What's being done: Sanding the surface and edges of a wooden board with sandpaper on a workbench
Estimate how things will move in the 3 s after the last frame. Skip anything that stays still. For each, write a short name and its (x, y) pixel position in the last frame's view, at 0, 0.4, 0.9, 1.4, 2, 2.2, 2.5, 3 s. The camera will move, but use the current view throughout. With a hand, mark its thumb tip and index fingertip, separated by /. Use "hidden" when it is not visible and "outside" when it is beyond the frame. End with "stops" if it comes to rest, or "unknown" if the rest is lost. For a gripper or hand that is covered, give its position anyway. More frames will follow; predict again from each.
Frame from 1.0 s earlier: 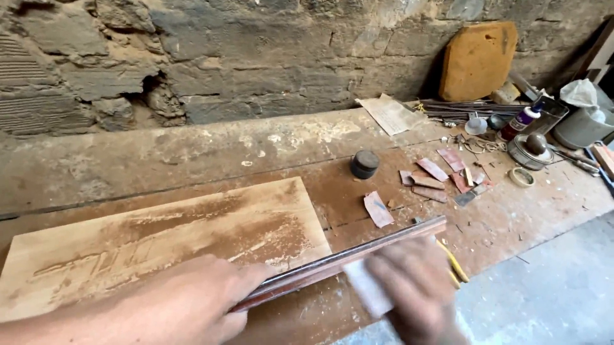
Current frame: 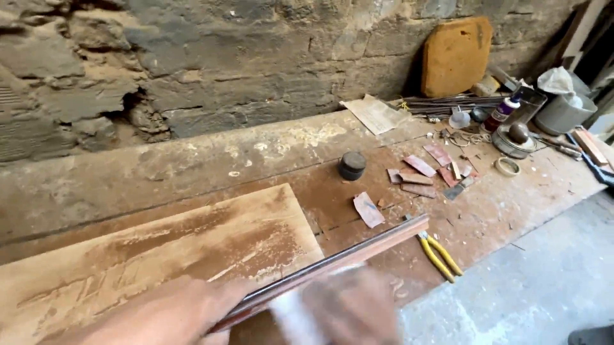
white sandpaper sheet: (302, 311) (323, 300) (335, 304) (327, 308) (432, 253) (392, 303) (332, 321) (458, 258)
long dark wooden strip: (319, 270) (317, 271) (319, 276) (320, 279) (326, 279) (327, 286) (319, 280) (321, 277)
left hand: (224, 333)/(251, 301) (247, 343)/(259, 302) (234, 341)/(259, 299) (226, 344)/(253, 312) (229, 342)/(249, 321) outside/(282, 319) outside/(271, 299) outside/(272, 296)
right hand: (320, 295)/(317, 286) (320, 293)/(322, 283) (342, 304)/(340, 284) (342, 298)/(333, 293) (439, 257)/(430, 251) (379, 299)/(382, 258) (320, 317)/(322, 292) (474, 256)/(448, 239)

